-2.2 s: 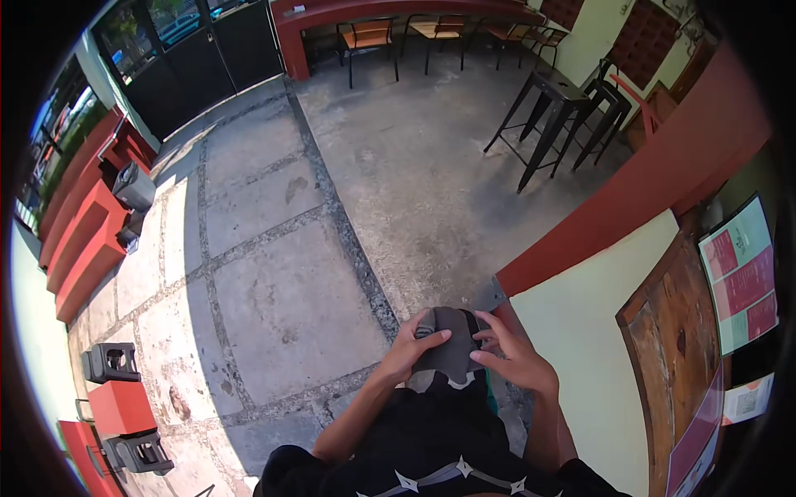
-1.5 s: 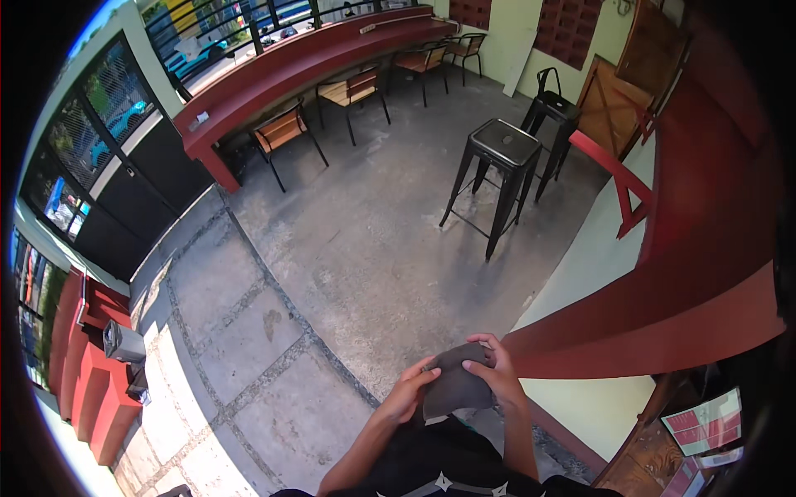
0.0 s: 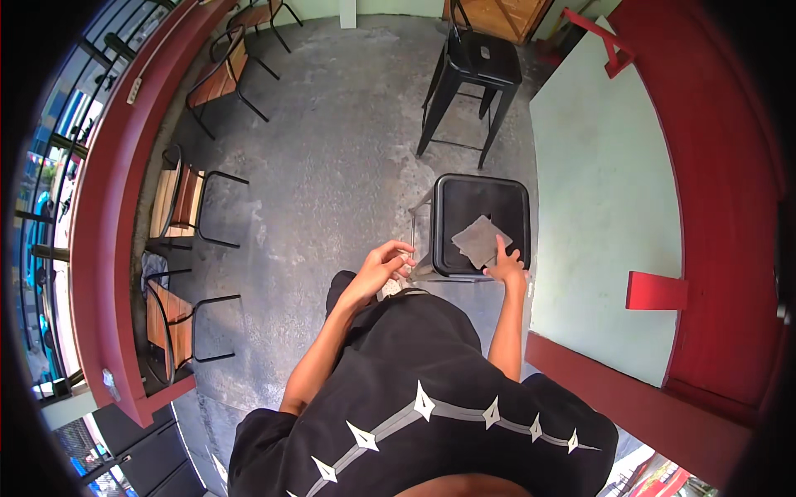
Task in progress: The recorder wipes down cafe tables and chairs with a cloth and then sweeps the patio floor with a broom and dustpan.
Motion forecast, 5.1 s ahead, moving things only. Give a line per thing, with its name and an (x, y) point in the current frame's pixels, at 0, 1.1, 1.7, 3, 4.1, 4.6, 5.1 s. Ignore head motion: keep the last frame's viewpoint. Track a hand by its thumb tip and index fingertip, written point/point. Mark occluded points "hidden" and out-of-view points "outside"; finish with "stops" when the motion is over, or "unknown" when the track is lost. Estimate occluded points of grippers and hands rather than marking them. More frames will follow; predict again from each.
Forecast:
left hand: (407, 257)/(414, 252) (395, 16)/(400, 20) outside outside outside (578, 11)/(573, 12) (594, 27)/(590, 29)
right hand: (492, 263)/(503, 240) (437, 13)/(436, 10) outside outside (559, 9)/(560, 9) (579, 21)/(572, 15) (579, 26)/(571, 25)

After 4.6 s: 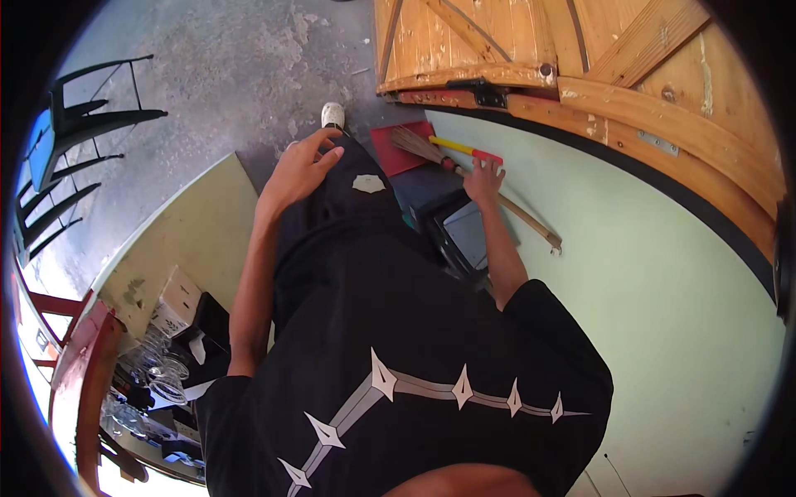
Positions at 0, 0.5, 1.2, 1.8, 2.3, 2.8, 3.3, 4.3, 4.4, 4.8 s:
straw broom with wooden handle: (463, 173) (463, 173) (456, 164) (415, 174) (321, 105) outside hidden hidden hidden hidden
red dustpan with yellow handle: (405, 148) (405, 148) (403, 151) (396, 145) (329, 94) (273, 36) outside outside outside outside
left hand: (340, 154)/(339, 138) (336, 219)/(330, 209) (347, 222)/(340, 214) (261, 175)/(254, 162) (161, 161)/(161, 151) (101, 79)/(106, 75) unknown
right hand: (470, 179)/(479, 159) (482, 185)/(475, 167) (482, 192)/(488, 173) (440, 193)/(448, 185) (398, 130)/(406, 138) (314, 21)/(327, 16) outside unknown

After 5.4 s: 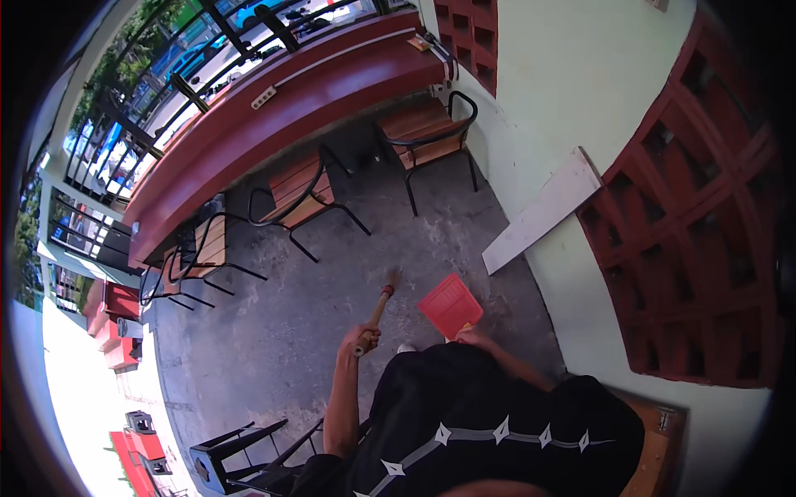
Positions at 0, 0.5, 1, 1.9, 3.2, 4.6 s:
straw broom with wooden handle: (379, 311) (410, 264) (405, 227) (433, 186) (422, 186) (414, 200)
red dustpan with yellow handle: (450, 306) (465, 293) (441, 228) (458, 196) (458, 206) (464, 211)
left hand: (377, 326)/(376, 327) (389, 327)/(389, 321) (391, 271)/(383, 275) (425, 228)/(424, 226) (406, 206)/(405, 205) (393, 222)/(392, 216)
right hand: (458, 339)/(456, 339) (469, 316)/(467, 320) (463, 259)/(464, 263) (447, 230)/(453, 235) (456, 223)/(458, 225) (459, 226)/(462, 227)

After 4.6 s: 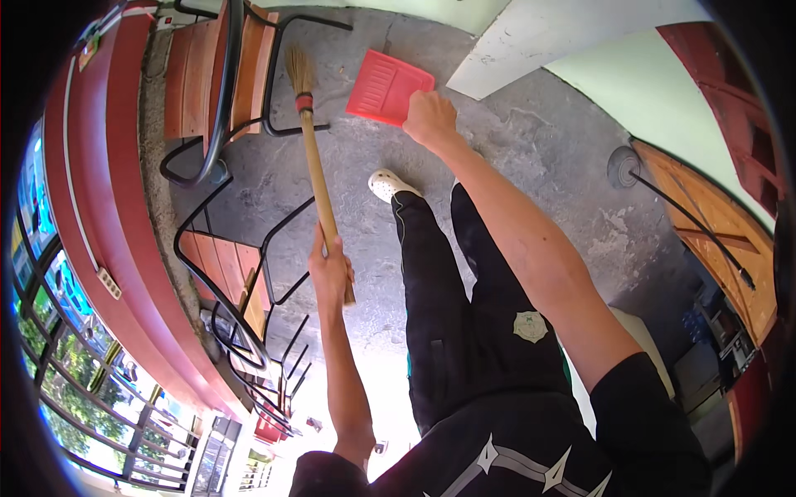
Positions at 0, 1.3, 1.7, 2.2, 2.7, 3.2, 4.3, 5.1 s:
straw broom with wooden handle: (315, 168) (360, 329) (353, 381) (373, 413) (366, 428) (332, 416) (356, 447) (370, 455)
red dustpan with yellow handle: (391, 89) (417, 198) (372, 239) (336, 308) (324, 304) (334, 309) (345, 403) (334, 408)
left hand: (338, 236)/(324, 222) (402, 369)/(398, 364) (390, 396)/(394, 393) (401, 415)/(407, 413) (383, 427)/(389, 428) (356, 426)/(362, 425) (370, 450)/(374, 447) (374, 455)/(376, 455)
right hand: (412, 119)/(415, 113) (526, 244)/(521, 221) (475, 259)/(468, 242) (390, 285)/(393, 283) (359, 286)/(354, 275) (360, 287)/(364, 270) (336, 387)/(335, 378) (332, 406)/(329, 398)

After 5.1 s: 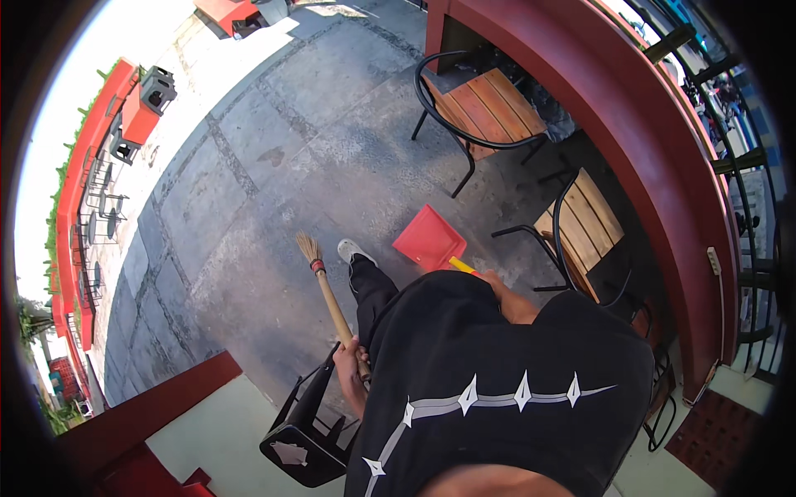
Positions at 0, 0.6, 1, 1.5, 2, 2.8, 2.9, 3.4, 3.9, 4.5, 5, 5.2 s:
straw broom with wooden handle: (330, 298) (261, 174) (261, 121) (277, 66) (350, 27) (429, 33) (440, 46) (453, 68) (434, 40) (419, 34) (440, 36) (451, 47)
red dustpan with yellow handle: (429, 240) (377, 161) (358, 125) (354, 96) (390, 77) (424, 66) (428, 70) (440, 73) (427, 82) (416, 84) (417, 78) (419, 78)
left hand: (355, 333)/(355, 341) (271, 216)/(270, 222) (248, 156)/(248, 161) (262, 88)/(258, 90) (316, 38)/(317, 41) (395, 25)/(394, 27) (407, 36)/(405, 37) (422, 55)/(437, 57) (406, 13)/(416, 20) (409, 5)/(418, 12) (425, 8)/(430, 11) (432, 22)/(440, 29)
right hand: (471, 279)/(481, 281) (403, 215)/(411, 223) (362, 155)/(362, 165) (358, 134)/(361, 148) (366, 104)/(362, 108) (389, 70)/(386, 72) (390, 68)/(387, 69) (390, 59)/(390, 64) (387, 64)/(384, 66) (389, 65)/(385, 67) (393, 58)/(389, 63) (398, 56)/(395, 59)

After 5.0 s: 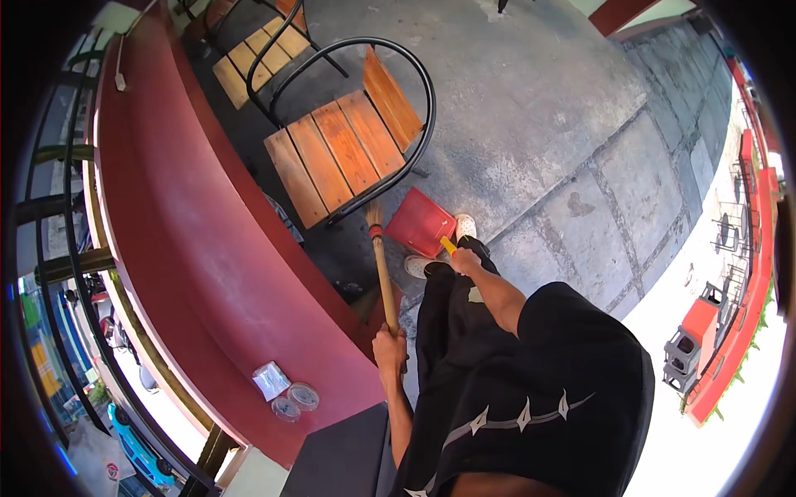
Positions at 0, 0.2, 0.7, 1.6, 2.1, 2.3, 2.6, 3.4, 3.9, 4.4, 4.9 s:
straw broom with wooden handle: (382, 267) (367, 259) (427, 293) (541, 153) (590, 98) (594, 77) (615, 48) (631, 15) (648, 26) (655, 24) (667, 44)
red dustpan with yellow handle: (420, 224) (418, 222) (423, 219) (528, 171) (593, 133) (600, 126) (634, 94) (641, 61) (644, 62) (647, 58) (655, 70)
left hand: (402, 329)/(392, 327) (391, 313)/(379, 302) (415, 368)/(415, 355) (524, 203)/(518, 199) (582, 120)/(577, 119) (583, 88)/(580, 89) (603, 56)/(601, 58) (622, 14)/(618, 14) (637, 19)/(633, 18) (645, 16)/(643, 15) (658, 39)/(653, 36)
right hand: (452, 258)/(457, 257) (445, 262)/(448, 263) (436, 257)/(441, 260) (550, 209)/(549, 214) (597, 182)/(591, 190) (604, 167)/(599, 170) (627, 134)/(624, 136) (638, 80)/(633, 80) (640, 68)/(635, 71) (643, 64)/(639, 66) (648, 70)/(645, 73)

